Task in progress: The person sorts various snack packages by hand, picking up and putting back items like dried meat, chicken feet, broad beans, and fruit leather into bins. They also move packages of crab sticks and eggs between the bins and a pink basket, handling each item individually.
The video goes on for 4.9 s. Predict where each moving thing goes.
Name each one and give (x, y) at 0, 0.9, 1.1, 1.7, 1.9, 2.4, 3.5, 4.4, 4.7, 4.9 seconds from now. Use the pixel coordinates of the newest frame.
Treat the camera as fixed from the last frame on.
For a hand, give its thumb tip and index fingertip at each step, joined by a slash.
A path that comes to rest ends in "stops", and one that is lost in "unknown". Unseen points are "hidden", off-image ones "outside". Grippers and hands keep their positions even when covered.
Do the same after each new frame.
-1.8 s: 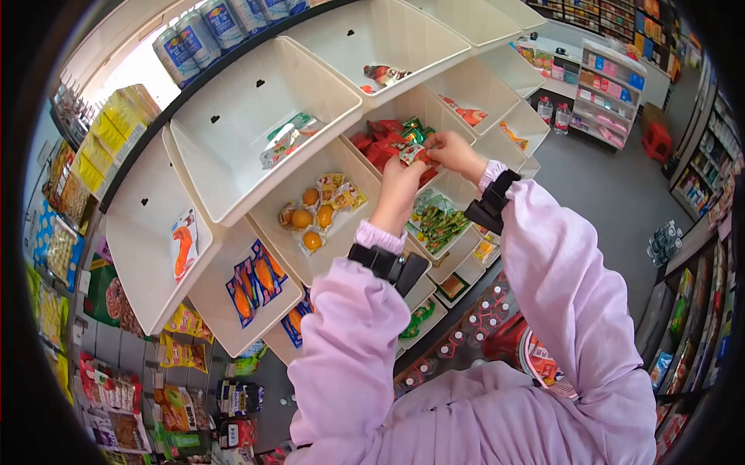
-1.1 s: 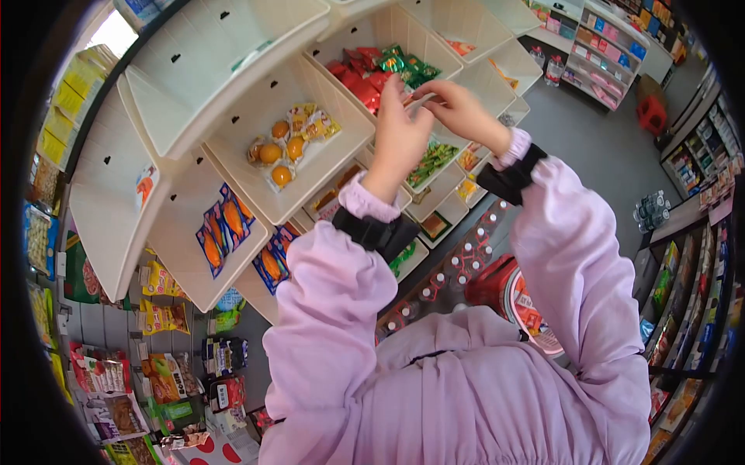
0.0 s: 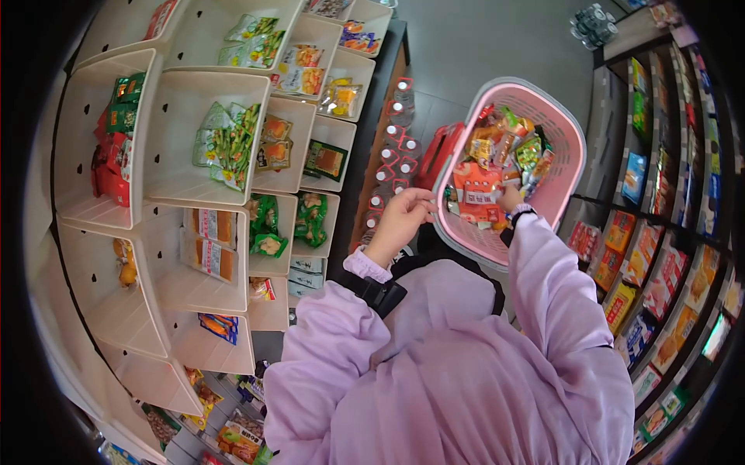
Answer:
orange-red fruit leather pouch: (478, 193) (497, 200) (499, 180) (264, 210) (257, 231) (297, 261) outside (162, 13) stops
left hand: (425, 207)/(433, 197) (402, 230)/(409, 217) (392, 235)/(401, 224) (224, 311)/(227, 283) (191, 301)/(200, 276) (226, 330)/(223, 304) (139, 13)/(150, 5) (136, 71)/(147, 45) (364, 142)/(378, 129) (434, 176)/(443, 170)
right hand: (497, 195)/(503, 190) (515, 211)/(514, 206) (538, 199)/(531, 196) (331, 278)/(310, 249) (351, 252)/(330, 214) (345, 272)/(336, 259) outside outside (484, 106)/(476, 102) (516, 170)/(513, 170)

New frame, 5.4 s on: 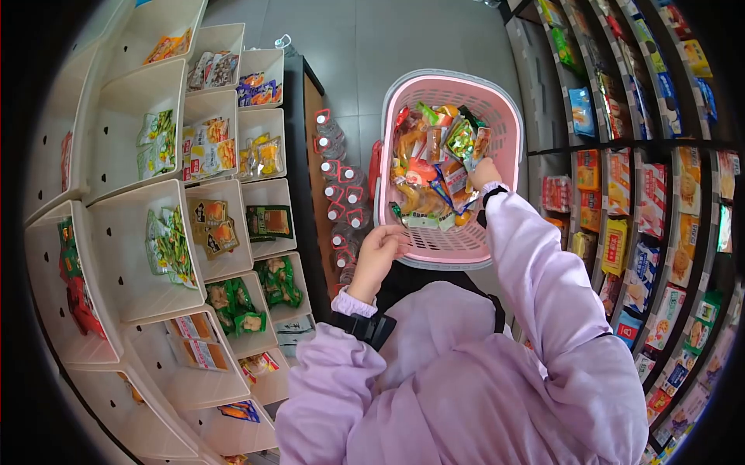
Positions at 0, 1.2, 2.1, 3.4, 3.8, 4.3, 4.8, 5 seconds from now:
purple snack packet: hidden (273, 340) (268, 316) (270, 233) (277, 125) (266, 91) stops
left hand: (395, 237)/(403, 229) (248, 347)/(254, 323) (266, 339)/(259, 318) (276, 251)/(273, 232) (279, 138)/(280, 129) (268, 104)/(266, 101) (278, 149)/(276, 144) (277, 156)/(277, 149)
right hand: (471, 171)/(484, 166) (313, 342)/(281, 339) (309, 331)/(303, 316) (296, 261)/(296, 248) (293, 129)/(294, 122) (287, 94)/(286, 87) (270, 99)/(271, 88) (264, 109)/(267, 97)

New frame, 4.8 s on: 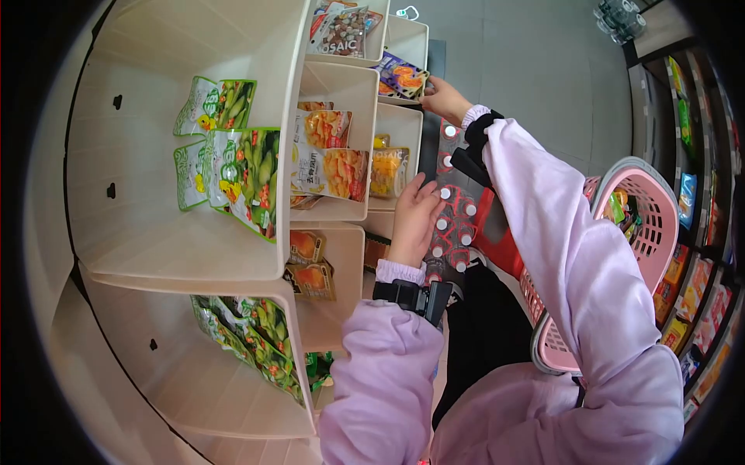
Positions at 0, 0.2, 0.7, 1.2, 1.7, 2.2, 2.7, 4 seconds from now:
white and orange chicken feet packet: hidden hidden (610, 293) (596, 278) (637, 335) outside (424, 445) (331, 184)
left hand: (434, 194)/(423, 176) (440, 214)/(432, 192) (552, 336)/(559, 320) (552, 357)/(561, 344) (522, 395)/(532, 383) outside (417, 455)/(413, 435) (387, 266)/(366, 235)
right hand: (415, 97)/(415, 79) (430, 125)/(427, 100) (626, 286)/(621, 281) (606, 273)/(615, 268) (635, 359)/(635, 359) outside (478, 455)/(469, 436) (375, 210)/(365, 175)

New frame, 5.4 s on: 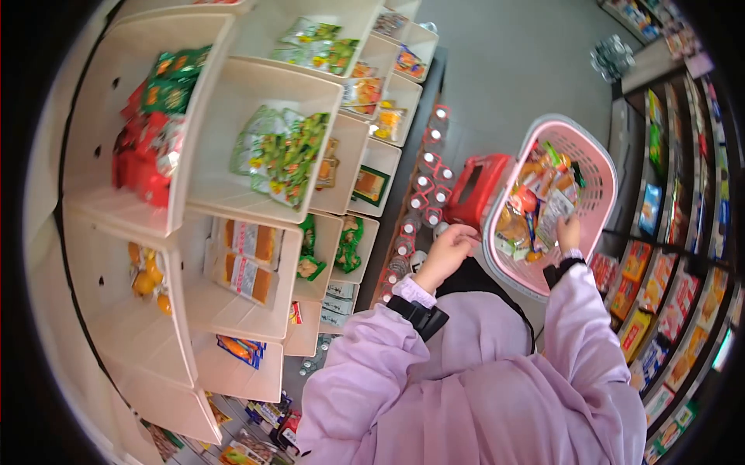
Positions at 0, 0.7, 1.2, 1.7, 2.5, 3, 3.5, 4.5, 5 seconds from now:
green broad bean packet: (555, 216) (352, 232) (339, 73) (312, 43) (320, 46) stops
clear dried meat packet: hidden hidden hidden hidden (553, 212) (546, 228) (525, 227) (273, 323) (245, 275)
left hand: (468, 241)/(476, 230) (334, 260)/(331, 232) (342, 97)/(327, 70) (334, 63)/(330, 55) (490, 230)/(497, 224) (458, 246)/(464, 239) (507, 285)/(493, 222) (278, 346)/(273, 322) (274, 345)/(260, 327)
right hand: (560, 217)/(567, 211) (400, 244)/(387, 212) (382, 95)/(375, 99) (330, 31)/(328, 33) (543, 224)/(553, 218) (543, 214)/(550, 214) (541, 238)/(543, 234) (295, 333)/(298, 320) (253, 280)/(257, 275)

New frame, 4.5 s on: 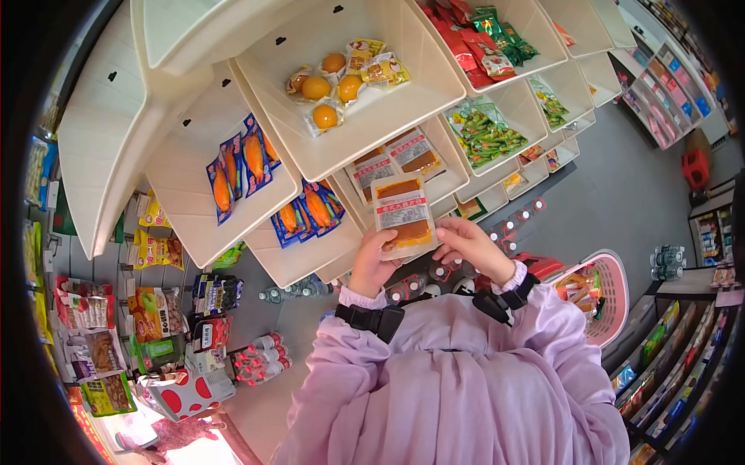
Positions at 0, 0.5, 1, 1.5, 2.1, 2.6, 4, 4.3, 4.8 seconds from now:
clear dried meat packet: (403, 215) (391, 170) (380, 178) stops
clear dried meat packet: (579, 313) (579, 313) (579, 313) (579, 313) (580, 318) (613, 272) (421, 149) (419, 151) (417, 154)
left hand: (395, 233)/(401, 215) (383, 231)/(371, 211) (433, 218)/(439, 206) (555, 258)/(557, 256) (546, 257)/(547, 261) (575, 262)/(574, 266) (408, 181)/(407, 179) (411, 168)/(413, 159) (556, 233)/(558, 227)
right hand: (441, 230)/(433, 228) (404, 177)/(406, 178) (478, 223)/(472, 209) (572, 302)/(567, 301) (575, 305)/(576, 312) (614, 292)/(615, 295) (463, 177)/(450, 185) (543, 228)/(528, 230) (564, 290)/(561, 296)

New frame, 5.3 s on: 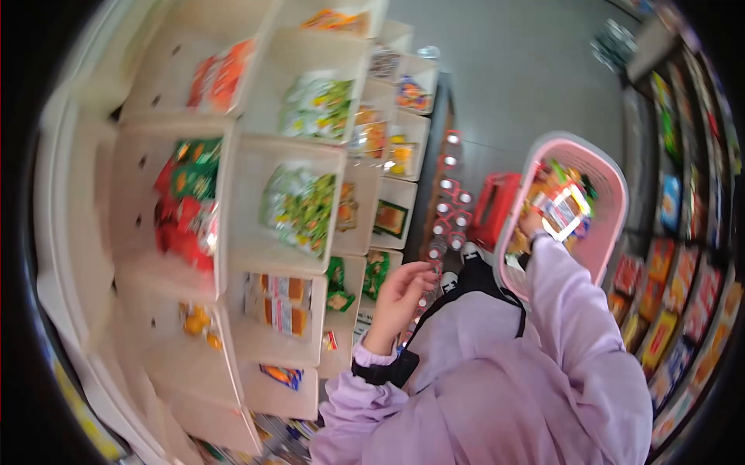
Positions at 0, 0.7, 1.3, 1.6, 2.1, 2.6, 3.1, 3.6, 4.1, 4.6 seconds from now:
vacuum-packed yellow egg: hidden (480, 229) (230, 354) (219, 355) (225, 340) (208, 329) (208, 329) (208, 329) (208, 329) hidden
left hand: (423, 279)/(428, 266) (374, 325)/(390, 314) (228, 412)/(199, 397) (220, 401)/(190, 397) (223, 386)/(220, 381) (251, 421)/(236, 417) (318, 399)/(316, 390) (348, 394)/(348, 385) (439, 399)/(441, 388) (531, 397)/(531, 386)
right hand: (518, 215)/(521, 212) (498, 252)/(498, 249) (227, 398)/(219, 398) (206, 404)/(198, 399) (217, 369)/(213, 369) (257, 400)/(248, 402) (352, 388)/(346, 383) (398, 393)/(394, 385) (517, 373)/(510, 368) (589, 349)/(583, 344)

